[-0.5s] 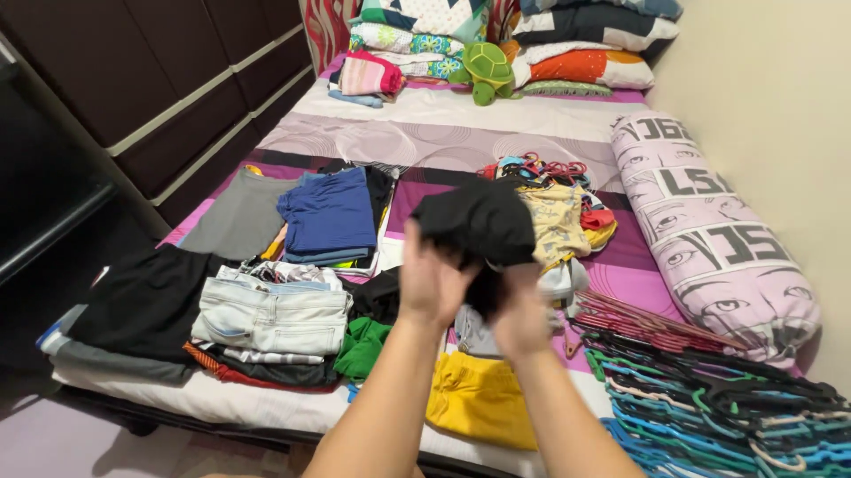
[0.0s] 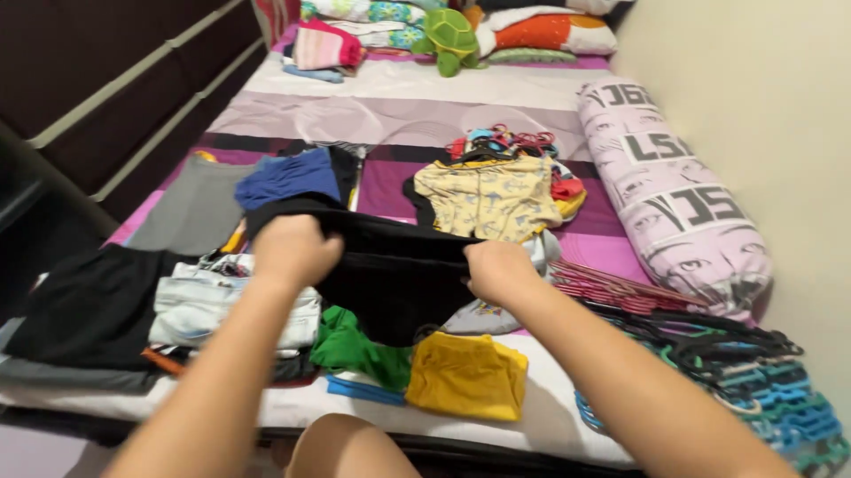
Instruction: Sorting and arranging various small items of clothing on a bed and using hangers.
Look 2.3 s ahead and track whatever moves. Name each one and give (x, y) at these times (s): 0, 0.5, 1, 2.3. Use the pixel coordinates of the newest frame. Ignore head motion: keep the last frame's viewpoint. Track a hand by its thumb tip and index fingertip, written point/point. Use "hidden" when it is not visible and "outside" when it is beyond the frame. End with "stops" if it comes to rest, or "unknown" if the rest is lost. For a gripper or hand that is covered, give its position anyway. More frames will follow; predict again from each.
black shorts: (386, 268) (364, 213) (305, 244) (311, 244)
left hand: (336, 236)/(313, 241) (313, 182)/(354, 221) (143, 182)/(132, 175) (217, 99)/(206, 109)
right hand: (480, 277)/(481, 268) (409, 257)/(405, 259) (393, 225)/(411, 214) (411, 249)/(402, 206)

